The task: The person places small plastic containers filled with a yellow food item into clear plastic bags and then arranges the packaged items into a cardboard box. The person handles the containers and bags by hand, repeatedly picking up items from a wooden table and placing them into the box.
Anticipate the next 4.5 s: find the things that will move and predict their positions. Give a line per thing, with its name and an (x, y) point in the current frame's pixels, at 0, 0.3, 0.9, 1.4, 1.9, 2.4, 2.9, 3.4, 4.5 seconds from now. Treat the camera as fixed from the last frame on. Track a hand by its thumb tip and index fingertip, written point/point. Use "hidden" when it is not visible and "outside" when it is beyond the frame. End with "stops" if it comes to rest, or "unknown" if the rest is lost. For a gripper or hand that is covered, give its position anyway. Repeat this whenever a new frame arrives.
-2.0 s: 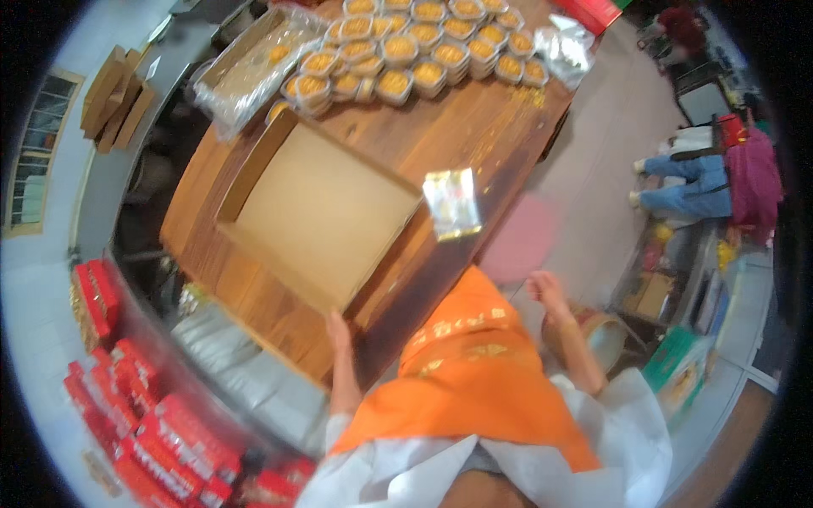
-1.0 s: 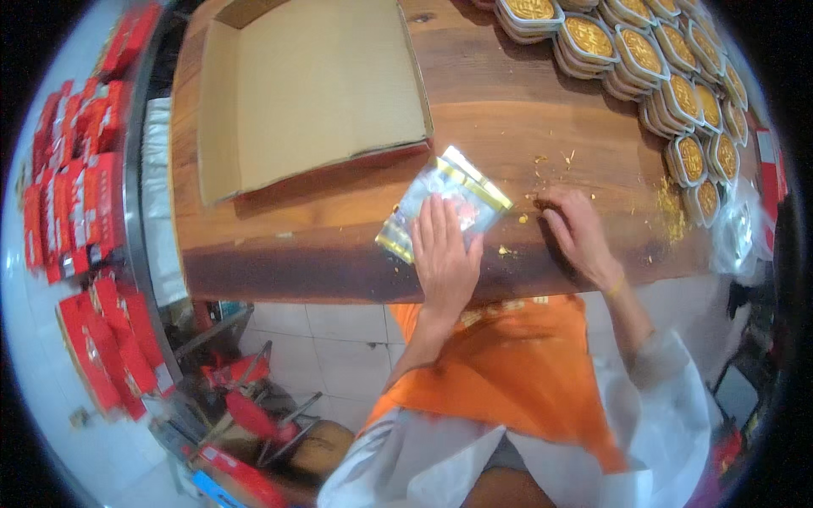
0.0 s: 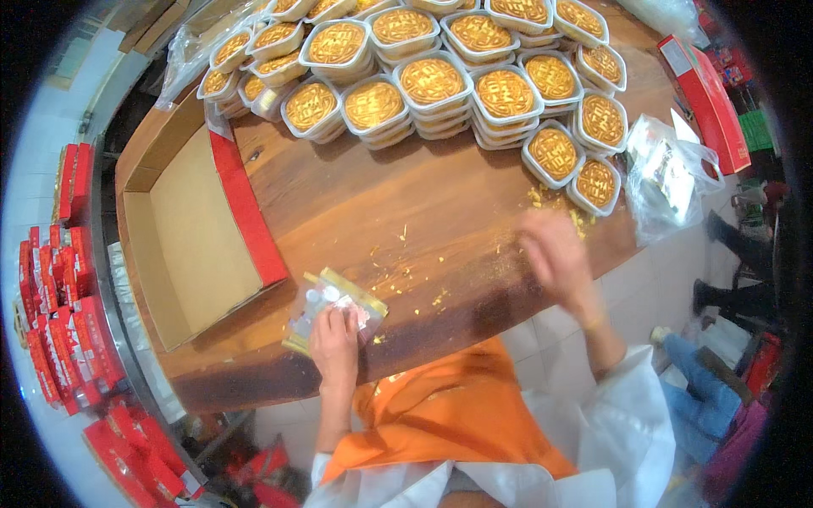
red cardboard box: (201, 222) (201, 222) (201, 222) (201, 222) (201, 222) (196, 226) (203, 303) stops
mooncake in plastic tray: (554, 152) (552, 145) (421, 246) (378, 284) (334, 324) (327, 307) (297, 284) (190, 267) (170, 213)
clear gold-edged bag: (334, 314) (334, 310) (339, 306) (334, 316) (320, 332) (316, 315) (287, 290) (185, 269) (167, 213)
left hand: (347, 317)/(340, 313) (350, 312)/(345, 310) (354, 310)/(348, 307) (351, 316)/(343, 309) (321, 328)/(320, 322) (272, 266)/(254, 253) (246, 404)/(209, 393) (196, 274)/(176, 256) (178, 223)/(161, 232)
right hand: (526, 244)/(527, 226) (550, 175)/(559, 168) (454, 247)/(446, 246) (400, 276)/(400, 285) (389, 344)/(371, 339) (352, 297)/(337, 298) (314, 275)/(304, 269) (272, 255)/(253, 245) (305, 132)/(305, 127)

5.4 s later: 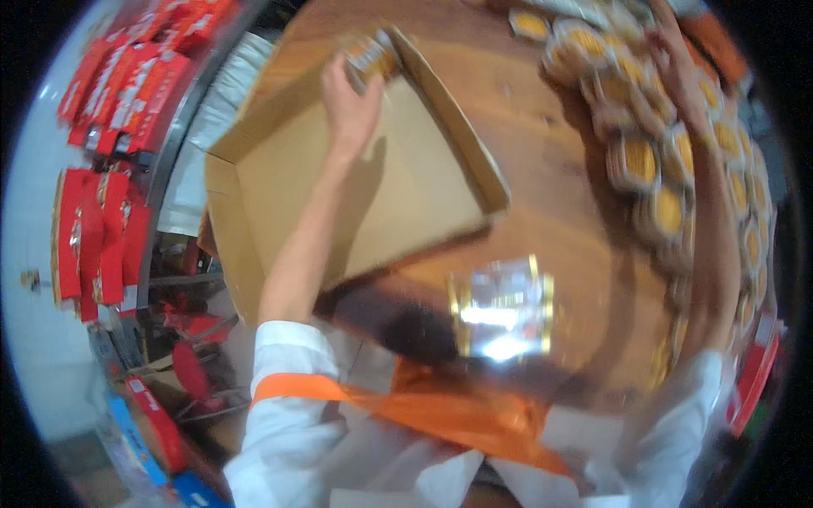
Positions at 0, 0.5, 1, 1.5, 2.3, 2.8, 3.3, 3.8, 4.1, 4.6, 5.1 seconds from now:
mooncake in plastic tray: hidden (616, 276) (593, 303) (571, 315) (576, 313) (548, 328) (555, 338) (554, 334) (617, 297) (385, 57) (369, 69)
clear gold-edged bag: (502, 309) (504, 301) (502, 299) (505, 302) (504, 300) (516, 323) (548, 340) (558, 333) (621, 294) (380, 48) (367, 63)
left hand: (381, 80)/(347, 57) (519, 321)/(517, 308) (511, 314)/(512, 310) (509, 317)/(514, 314) (510, 316)/(514, 307) (514, 323)/(523, 316) (542, 312)/(548, 313) (569, 286)/(578, 287) (577, 316)/(591, 245) (402, 65)/(384, 43) (380, 83)/(338, 69)
right hand: (651, 52)/(650, 44) (641, 299)/(635, 289) (617, 322)/(612, 315) (597, 327)/(590, 323) (601, 329)/(595, 326) (579, 332)/(572, 332) (569, 383)/(578, 365) (597, 362)/(607, 351) (628, 316)/(640, 311) (736, 245)/(741, 233) (651, 166)/(652, 154)

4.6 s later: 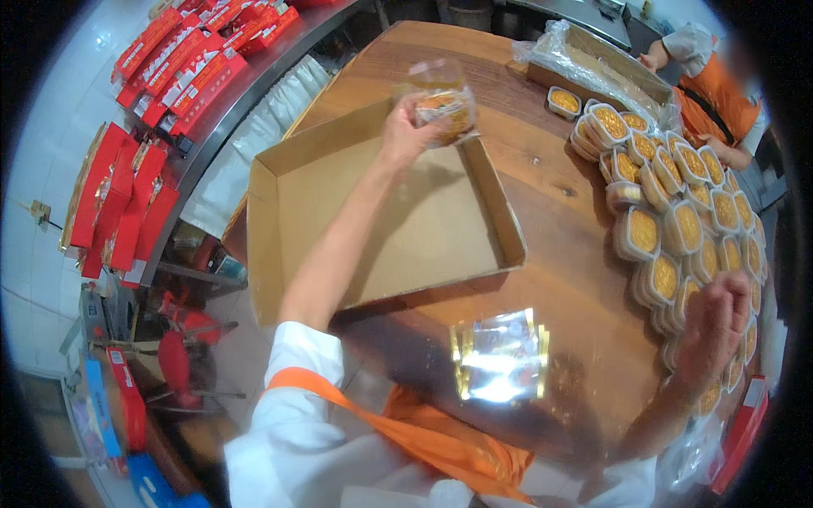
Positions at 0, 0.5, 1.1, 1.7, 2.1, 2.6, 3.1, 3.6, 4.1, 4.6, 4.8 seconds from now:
mooncake in plastic tray: (443, 114) (422, 121) (433, 118) (433, 118) (433, 118) (433, 118) (433, 118) (433, 118) hidden hidden hidden
mooncake in plastic tray: hidden hidden (688, 177) (609, 362) (571, 356) (546, 368) (542, 381) (564, 256) (427, 124) stops
clear gold-edged bag: (441, 105) (421, 115) (431, 111) (431, 111) (431, 111) (431, 111) (431, 111) (431, 111) hidden hidden hidden
clear gold-edged bag: (500, 358) (500, 358) (500, 358) (496, 342) (496, 344) (506, 360) (534, 379) (576, 255) (425, 115) stops
left hand: (458, 125)/(446, 103) (430, 136)/(396, 114) (471, 196)/(464, 159) (512, 369)/(510, 364) (503, 366)/(506, 361) (507, 368)/(511, 364) (539, 355)/(542, 358) (557, 298)/(558, 248) (439, 146)/(419, 120) (429, 148)/(398, 111) (478, 216)/(471, 168)
right hand: (715, 294)/(721, 284) (650, 237)/(653, 227) (704, 200)/(702, 194) (629, 385)/(625, 381) (598, 376)/(592, 374) (573, 380)/(566, 381) (562, 428)/(572, 406) (656, 372)/(673, 363) (634, 329)/(638, 317) (683, 174)/(689, 163) (693, 172)/(697, 168)

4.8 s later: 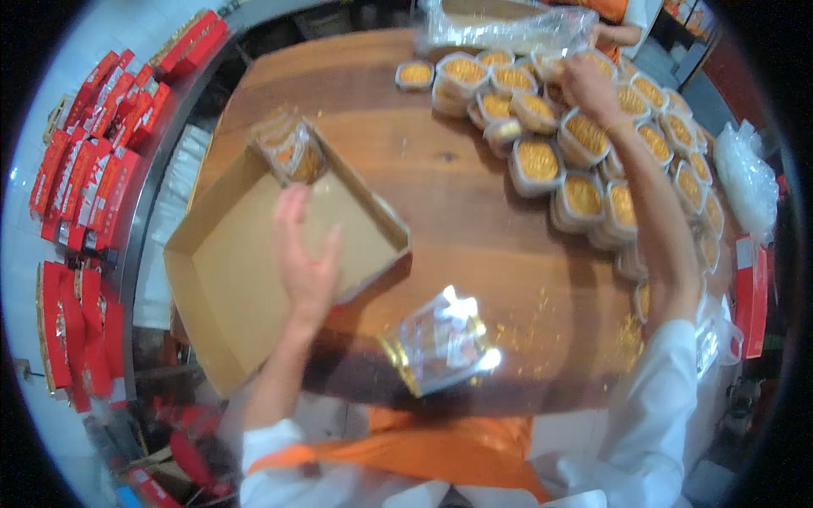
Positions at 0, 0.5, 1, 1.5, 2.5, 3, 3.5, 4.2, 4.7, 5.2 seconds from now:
mooncake in plastic tray: (554, 66) (588, 254) (510, 310) (504, 318) (510, 354) (293, 164) (300, 172) (308, 167) (308, 173) (295, 171)
mooncake in plastic tray: (586, 133) (586, 133) (586, 133) (586, 133) (586, 133) (586, 133) (574, 127) (606, 191) (574, 237) (568, 266)
clear gold-edged bag: (441, 343) (437, 335) (433, 338) (437, 336) (505, 359) (289, 157) (293, 164) (300, 158) (300, 166) (288, 163)
left hand: (341, 232)/(312, 193) (452, 350)/(451, 340) (443, 348)/(442, 344) (447, 350)/(446, 344) (488, 372)/(479, 313) (308, 180)/(293, 163) (299, 187)/(254, 169) (293, 168)/(282, 167) (319, 190)/(293, 180) (303, 183)/(265, 173)
right hand: (569, 75)/(571, 69) (616, 275)/(607, 274) (543, 324)/(534, 328) (533, 332)/(526, 336) (526, 373)/(518, 359) (561, 289)/(563, 279) (581, 150)/(586, 143) (628, 200)/(625, 201) (605, 244)/(602, 250) (602, 273)/(598, 277)

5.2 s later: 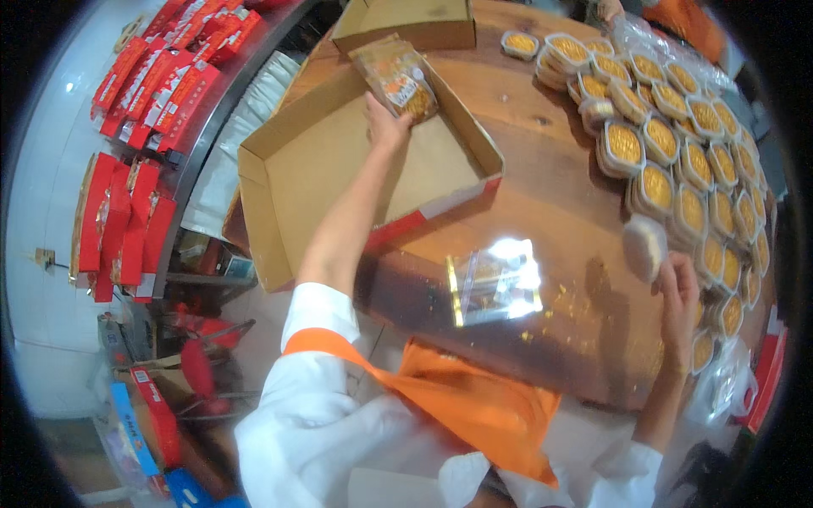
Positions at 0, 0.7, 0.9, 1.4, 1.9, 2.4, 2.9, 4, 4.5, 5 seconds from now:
mooncake in plastic tray: (644, 248) (615, 289) (606, 286) (565, 293) (546, 299) (548, 306) (570, 253) (431, 106) stops
mooncake in plastic tray: hidden hidden hidden hidden hidden hidden hidden (708, 121) (718, 213) (651, 258)
clear gold-edged bag: (494, 284) (500, 276) (496, 280) (496, 281) (504, 290) (544, 306) (578, 248) (424, 93) stops
left hand: (414, 110)/(380, 91) (509, 286)/(508, 283) (506, 288)/(506, 285) (505, 288)/(506, 280) (511, 293)/(515, 286) (535, 284)/(543, 283) (556, 276)/(556, 240) (394, 120)/(364, 104) (477, 303)/(479, 257) (558, 331)/(562, 268)
right hand: (670, 267)/(665, 271) (639, 307)/(631, 306) (628, 305)/(621, 303) (590, 308)/(582, 307) (574, 312)/(565, 313) (564, 344)/(563, 328) (601, 311)/(612, 290) (721, 145)/(719, 135) (727, 247)/(731, 226) (646, 290)/(654, 276)

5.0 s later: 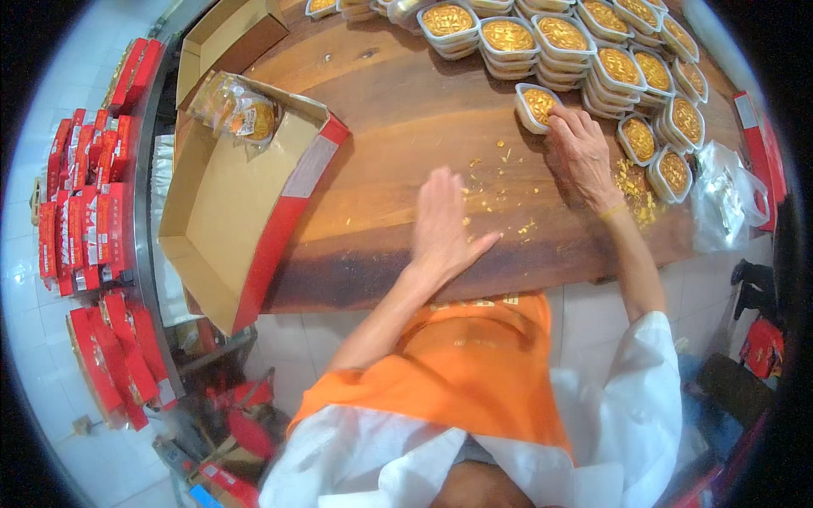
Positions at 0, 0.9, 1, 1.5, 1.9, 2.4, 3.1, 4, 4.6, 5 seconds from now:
mooncake in plastic tray: (539, 107) (463, 132) (479, 129) stops
bundle of gold-edged bags: hidden hidden hidden (713, 186) (717, 193) (717, 193) (737, 216) (615, 295) (610, 290) (605, 288)
left hand: (493, 234)/(454, 174) (432, 166)/(427, 140) (447, 158)/(437, 128) (433, 164)/(425, 141) (435, 165)/(425, 142) (435, 166)/(424, 143) (444, 163)/(433, 139) (577, 322)/(584, 271) (555, 332)/(570, 273) (555, 315)/(570, 271)
right hand: (559, 141)/(555, 123) (499, 258)/(495, 219) (577, 201)/(588, 167) (712, 215)/(726, 203) (710, 218)/(731, 197) (700, 157)/(702, 170) (747, 212)/(741, 208) (641, 274)/(621, 234) (628, 279)/(620, 237) (625, 271)/(614, 235)

